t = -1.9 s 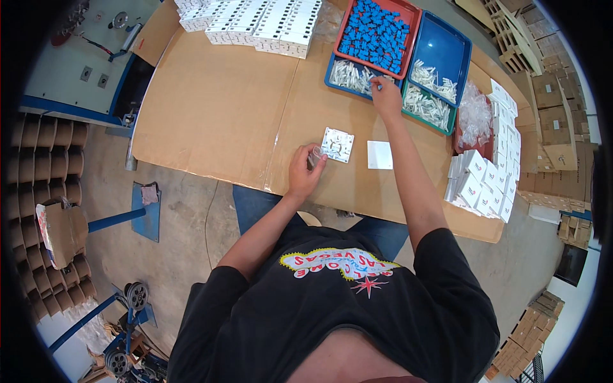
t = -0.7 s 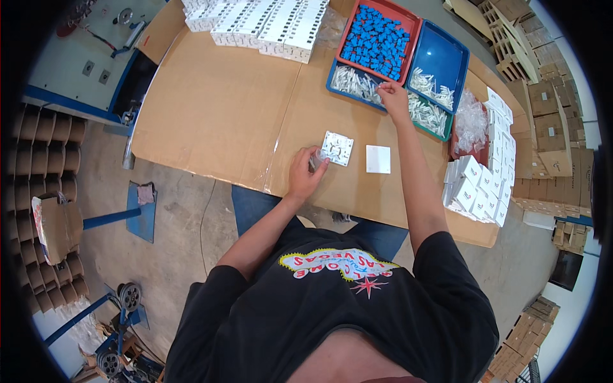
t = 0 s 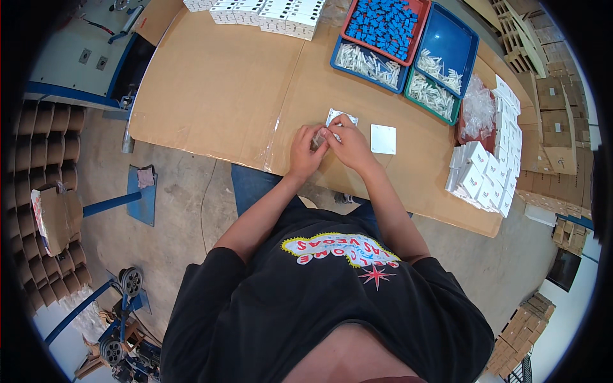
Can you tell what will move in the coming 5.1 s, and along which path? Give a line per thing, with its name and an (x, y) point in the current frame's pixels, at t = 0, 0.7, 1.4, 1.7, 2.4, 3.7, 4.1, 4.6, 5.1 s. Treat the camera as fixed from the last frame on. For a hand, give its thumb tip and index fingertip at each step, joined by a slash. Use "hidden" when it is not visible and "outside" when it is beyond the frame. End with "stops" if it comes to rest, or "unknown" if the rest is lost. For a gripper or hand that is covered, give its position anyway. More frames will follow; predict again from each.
small clear plastic bag: (319, 139) (327, 129) (295, 138) (310, 146) (344, 148) (336, 142) (345, 136) (348, 137) (351, 138)
white wall plug with screw: (331, 135) (327, 139) (296, 148) (310, 155) hidden hidden hidden hidden hidden
white wall plug with screw: hidden hidden hidden (425, 85) (357, 139) hidden hidden hidden hidden
left hand: (328, 141)/(323, 127) (311, 114)/(341, 117) (286, 121)/(310, 125) (295, 124)/(325, 132) (344, 148)/(355, 146) (325, 136)/(332, 136) (323, 137)/(338, 133) (334, 148)/(335, 134) (336, 147)/(340, 139)
right hand: (325, 133)/(327, 133) (421, 118)/(417, 119) (419, 90)/(421, 88) (425, 87)/(427, 84) (365, 137)/(369, 131) (348, 139)/(346, 133) (361, 131)/(357, 130) stops

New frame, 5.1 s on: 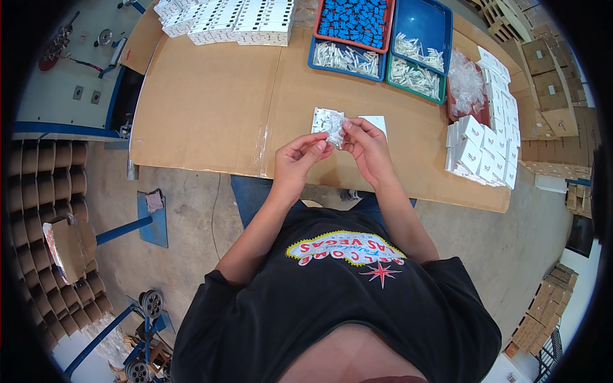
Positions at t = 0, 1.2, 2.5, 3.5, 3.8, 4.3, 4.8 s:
small clear plastic bag: (335, 132) (330, 134) (326, 144) (328, 147) (330, 150) (331, 151) (328, 128)
left hand: (321, 143)/(325, 134) (324, 145)/(323, 134) (321, 135)/(324, 131) (321, 137)/(324, 137) (324, 140)/(325, 140) (325, 154)/(326, 147) (325, 130)/(324, 123)
right hand: (349, 124)/(344, 123) (342, 131)/(343, 118) (337, 138)/(334, 131) (337, 138)/(333, 137) (337, 139)/(334, 140) (337, 147)/(332, 139) (336, 131)/(334, 126)

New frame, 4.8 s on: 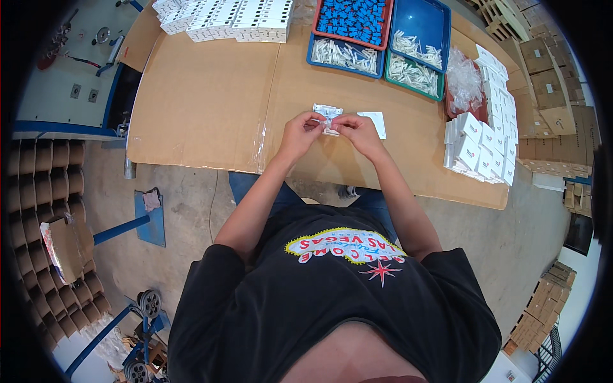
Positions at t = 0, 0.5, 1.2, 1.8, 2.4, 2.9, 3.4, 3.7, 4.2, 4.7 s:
small blue connector: hidden hidden hidden hidden hidden hidden (386, 4) (365, 41) (330, 114) (325, 113)
left hand: (325, 126)/(324, 119) (321, 123)/(322, 119) (326, 139)/(322, 126) (327, 141)/(322, 127) (330, 144)/(315, 107) (333, 144)/(316, 111) stops
right hand: (336, 127)/(333, 123) (334, 123)/(334, 119) (336, 129)/(335, 127) (337, 133)/(334, 133) (344, 130)/(343, 126) (384, 11)/(382, 5) (388, 6)/(388, 2) (370, 41)/(366, 40) (330, 117)/(331, 111) (326, 122)/(327, 116)

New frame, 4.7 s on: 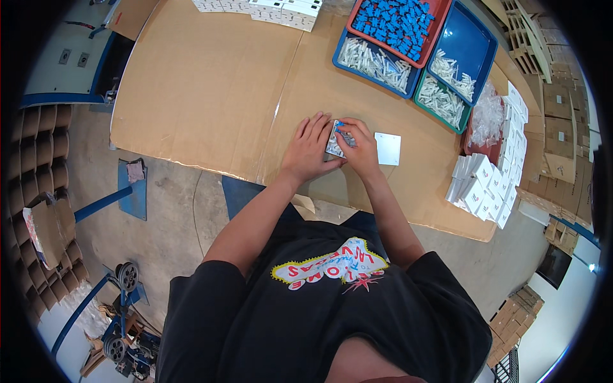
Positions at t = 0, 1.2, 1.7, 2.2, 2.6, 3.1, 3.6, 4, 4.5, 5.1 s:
small clear plastic bag: (336, 144) (343, 139) (345, 172) (345, 172) hidden hidden hidden hidden hidden hidden
white square socket box base: (338, 141) (347, 143) (354, 187) (351, 182) (346, 179) (343, 175) (345, 176) (345, 183) (351, 194) (364, 173)
white square cover with logo: (387, 148) (390, 148) (414, 171) (381, 179) (357, 183) (352, 177) (352, 175) (344, 178) (350, 191) (358, 176)
small blue connector: (340, 124) (337, 126) (361, 168) hidden hidden hidden hidden hidden hidden hidden
left hand: (343, 159)/(332, 121) (344, 156)/(335, 116) (330, 176)/(362, 156) (335, 156)/(364, 159) (337, 157)/(363, 161) (332, 156)/(358, 158) (345, 167)/(356, 162) (333, 169)/(349, 167) (346, 187)/(351, 178) (346, 175)/(344, 145)
right hand: (339, 135)/(341, 128) (396, 154)/(404, 151) (446, 173)/(427, 147) (372, 185)/(381, 156) (344, 197)/(354, 167) (339, 196)/(352, 163) (341, 197)/(352, 162) (382, 154)/(376, 143) (352, 178)/(351, 167) (369, 174)/(369, 160)

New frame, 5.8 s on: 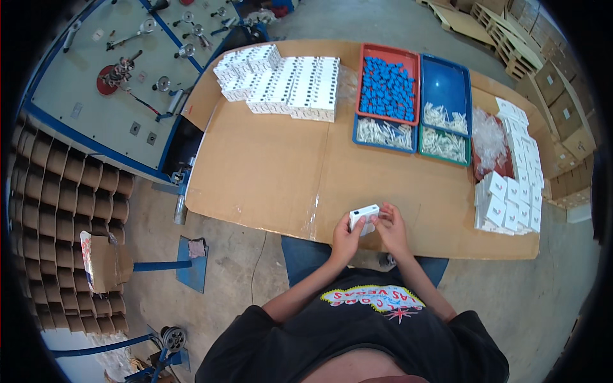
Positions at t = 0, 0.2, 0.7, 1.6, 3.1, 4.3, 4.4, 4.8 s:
white square socket box base: (364, 216) (382, 210) (349, 140) (290, 50) hidden hidden hidden hidden
white square cover with logo: (364, 222) (379, 213) (349, 139) (290, 49) hidden hidden hidden hidden
white square socket box base: hidden hidden hidden hidden (488, 213) (389, 229) stops
white square cover with logo: (495, 211) (495, 211) (495, 211) hidden (497, 214) (405, 233) (409, 235) (410, 234)
left hand: (364, 219)/(365, 212) (358, 219)/(368, 208) (322, 184)/(316, 174) (325, 188)/(317, 176) (315, 188)/(310, 176) (386, 207)/(402, 215) stops
right hand: (371, 220)/(374, 210) (368, 215)/(374, 200) (350, 138)/(354, 132) (295, 50)/(293, 42) (487, 212)/(476, 216) (402, 236)/(412, 211) (392, 242)/(400, 212) (387, 243)/(400, 213)

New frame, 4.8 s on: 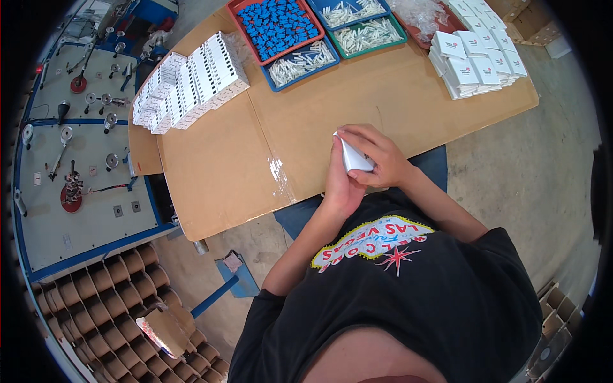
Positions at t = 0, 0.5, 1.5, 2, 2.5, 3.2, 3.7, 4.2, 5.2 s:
white square socket box base: (349, 157) (338, 156) (320, 143) (320, 144) (322, 154) (332, 160) (336, 159) (322, 149) (326, 134)
white square cover with logo: (355, 155) (343, 154) (327, 143) (324, 143) (329, 156) (340, 158) (341, 155) (368, 126) (369, 122)
left hand: (332, 138)/(356, 132) (326, 142)/(347, 135) (314, 148)/(314, 127) (325, 163)/(312, 131) (316, 164)/(315, 136) (303, 139)/(334, 129) (312, 141)/(340, 135) (297, 150)/(309, 136) (343, 147)/(307, 131)
right hand: (351, 172)/(342, 134) (346, 170)/(338, 138) (336, 155)/(329, 134) (320, 150)/(324, 140) (327, 152)/(319, 147) (334, 178)/(326, 137) (338, 179)/(329, 141) (371, 118)/(362, 118) (377, 131)/(368, 119)

